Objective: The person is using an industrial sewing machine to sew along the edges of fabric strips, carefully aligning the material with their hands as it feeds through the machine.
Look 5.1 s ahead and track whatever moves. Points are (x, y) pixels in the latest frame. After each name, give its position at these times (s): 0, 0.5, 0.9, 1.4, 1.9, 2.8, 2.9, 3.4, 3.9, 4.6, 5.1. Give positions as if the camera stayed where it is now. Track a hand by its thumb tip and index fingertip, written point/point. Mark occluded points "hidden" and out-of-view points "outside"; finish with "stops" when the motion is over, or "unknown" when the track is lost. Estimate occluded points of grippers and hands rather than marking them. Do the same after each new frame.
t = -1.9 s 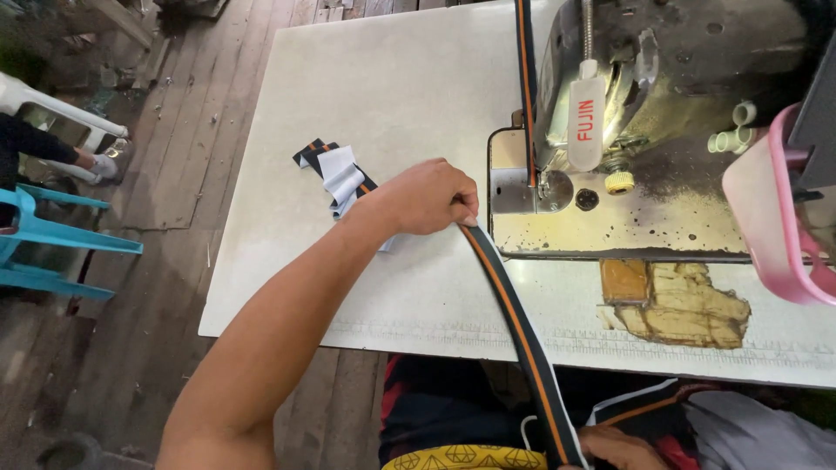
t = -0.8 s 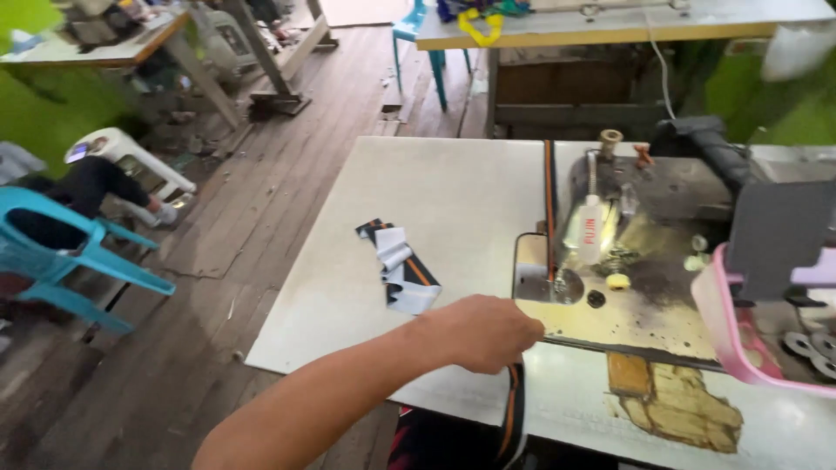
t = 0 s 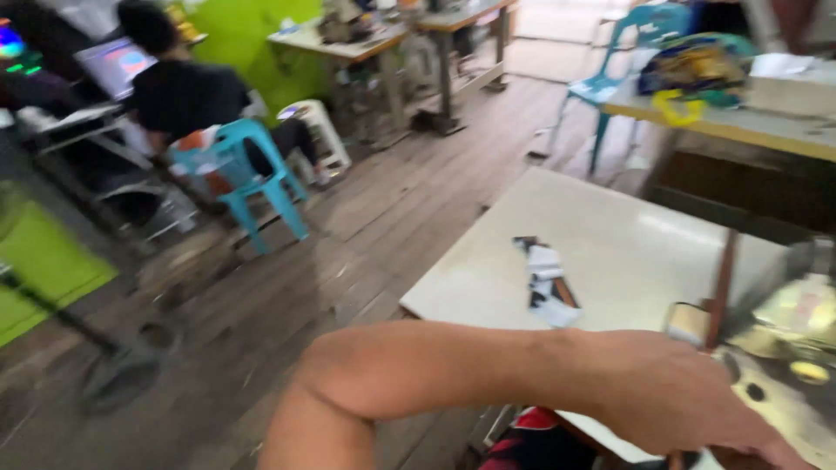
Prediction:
black fabric strip with orange stripe: (679, 460) outside outside outside (758, 451) (722, 438) (719, 439) (712, 440) stops
left hand: (687, 446)/outside (731, 426)/(749, 420) (740, 418)/(736, 400) (785, 428)/(784, 423) (802, 393)/(795, 392) (766, 363)/(763, 365) (775, 361)/(770, 362) (769, 340)/(763, 345) (757, 341)/(749, 348) (740, 350)/(733, 354) (744, 352)/(744, 354)
right hand: (726, 370)/(706, 359) (715, 456)/(717, 439) (735, 438)/(731, 433) (763, 446)/(763, 434) (774, 416)/(744, 403) (735, 395)/(722, 374) (732, 400)/(710, 376) (728, 412)/(715, 392) (720, 415)/(709, 403) (710, 418)/(691, 410) (713, 420)/(703, 412)

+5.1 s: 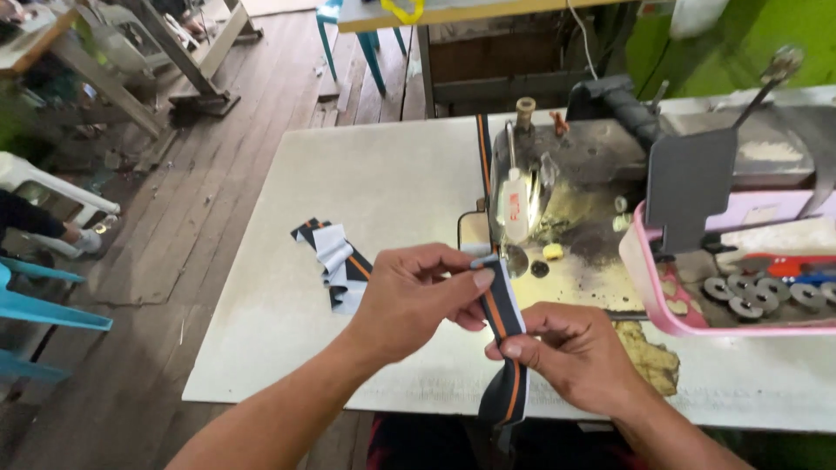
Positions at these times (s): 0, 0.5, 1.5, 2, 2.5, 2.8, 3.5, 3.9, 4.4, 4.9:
black fabric strip with orange stripe: (507, 379) (510, 373) (511, 364) (520, 370) (524, 359) (523, 354) (523, 355) (522, 355) (519, 347) (518, 348)
left hand: (490, 280)/(495, 276) (492, 281)/(494, 282) (491, 290)/(489, 294) (504, 295)/(503, 300) (502, 279)/(503, 276) (502, 279)/(502, 275) (498, 274)/(504, 274) (498, 273)/(501, 276) (505, 303)/(509, 282) (503, 308)/(502, 280)
right hand: (506, 345)/(497, 340) (509, 346)/(497, 341) (499, 368)/(499, 367) (537, 364)/(512, 349) (529, 329)/(515, 325) (529, 326)/(519, 329) (527, 322)/(513, 325) stops

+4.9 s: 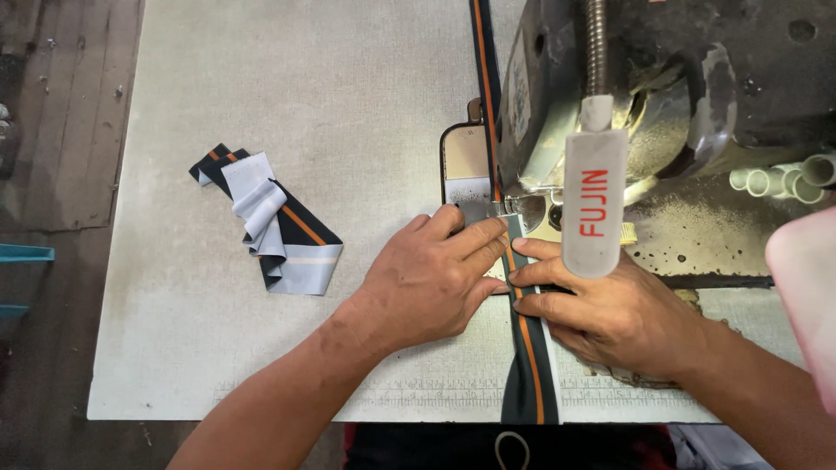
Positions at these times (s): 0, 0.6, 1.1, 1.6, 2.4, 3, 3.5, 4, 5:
black fabric strip with orange stripe: (529, 346) (528, 346) (530, 342) (518, 349) (517, 348) (519, 388) (519, 390) (520, 387) (518, 376)
left hand: (506, 284)/(505, 240) (497, 259)/(501, 230) (494, 250)/(500, 226) (457, 207)/(493, 199) (458, 212)/(494, 194) (501, 296)/(523, 268) (510, 302)/(509, 270) (518, 322)/(511, 269) (520, 339)/(505, 272)
right hand: (541, 307)/(522, 309) (541, 302)/(517, 302) (537, 299)/(518, 298) (525, 286)/(500, 274) (509, 439)/(509, 413) outside outside outside outside

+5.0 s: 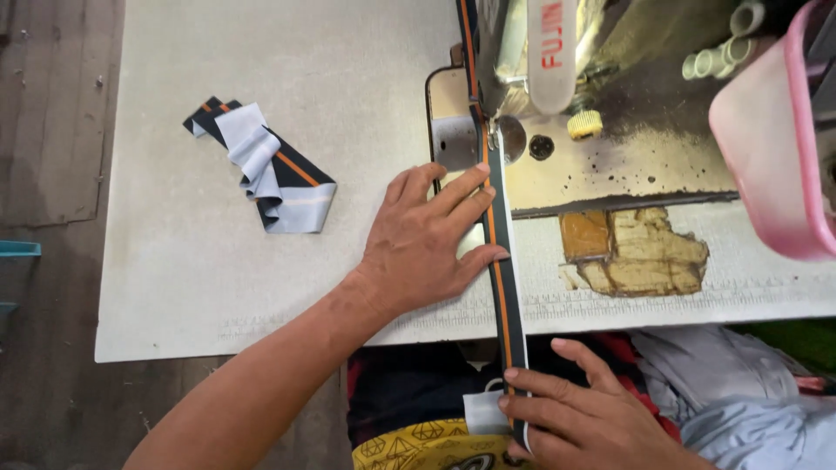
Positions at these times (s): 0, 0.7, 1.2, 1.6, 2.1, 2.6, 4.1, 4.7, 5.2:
black fabric strip with orange stripe: (504, 287) (501, 238) (499, 224) (521, 272) (511, 289) (508, 285) (500, 244) (498, 216) (493, 211)
left hand: (505, 252)/(489, 191) (499, 173)/(487, 120) (495, 151)/(483, 104) (468, 140)/(474, 106) (487, 222)/(503, 191) (501, 243)/(492, 203) (503, 249)/(492, 198) (497, 190)/(486, 138) (495, 160)/(484, 114)
right hand: (509, 440)/(513, 426) (495, 362)/(524, 354) (492, 333)/(516, 324) (537, 403)/(549, 403) outside/(540, 463) outside/(541, 465) (511, 360)/(508, 306) (497, 306)/(500, 242) (493, 276)/(497, 219)

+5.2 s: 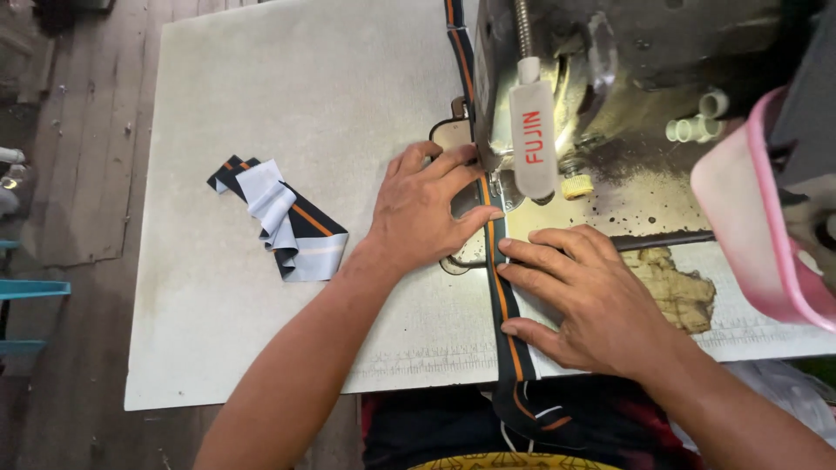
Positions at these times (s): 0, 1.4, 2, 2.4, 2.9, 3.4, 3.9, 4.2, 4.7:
black fabric strip with orange stripe: (498, 261) (508, 316) (507, 314) (506, 309) (506, 306) (497, 287) (497, 272) (497, 256) (497, 238)
left hand: (497, 211)/(485, 168) (506, 310)/(510, 268) (502, 312)/(497, 268) (517, 339)/(500, 278) (519, 336)/(496, 277) (506, 332)/(492, 274) (506, 309)/(495, 245) (503, 269)/(490, 210) (499, 230)/(486, 179)
right hand: (499, 327)/(501, 271) outside (519, 459)/(521, 454) (514, 460)/(507, 449) (522, 450)/(520, 453) (520, 407)/(512, 351) (515, 394)/(513, 329) (510, 366)/(507, 284) (504, 317)/(503, 245)

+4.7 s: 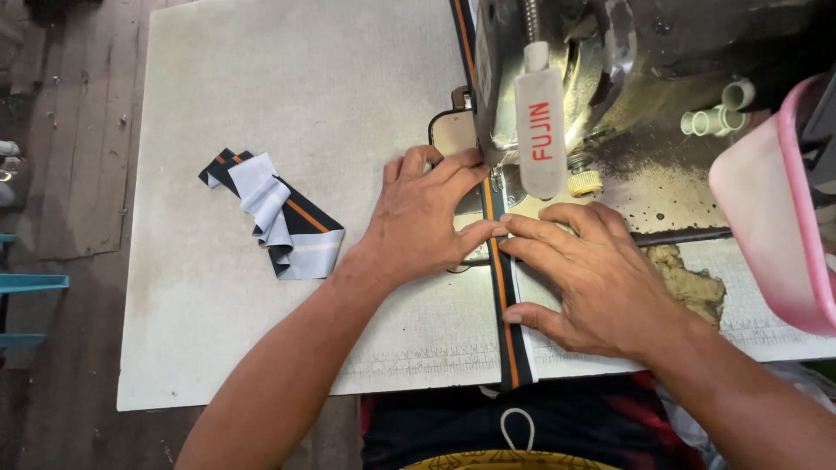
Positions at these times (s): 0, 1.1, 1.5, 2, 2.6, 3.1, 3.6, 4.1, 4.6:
black fabric strip with orange stripe: (496, 235) (507, 244) (501, 293) (509, 296) (511, 288) (506, 292) (499, 281) (499, 266) (496, 250)
left hand: (499, 226)/(485, 173) (455, 198)/(463, 164) (475, 275)/(484, 234) (501, 328)/(496, 284) (510, 319)/(509, 284) (509, 320)/(502, 277) (516, 335)/(499, 279) (514, 335)/(495, 280) (509, 330)/(492, 277)
right hand: (504, 316)/(503, 241) (526, 398)/(523, 387) outside (521, 467)/(548, 464) outside outside (510, 464)/(513, 461) (547, 448)/(542, 431) (509, 360)/(504, 308)

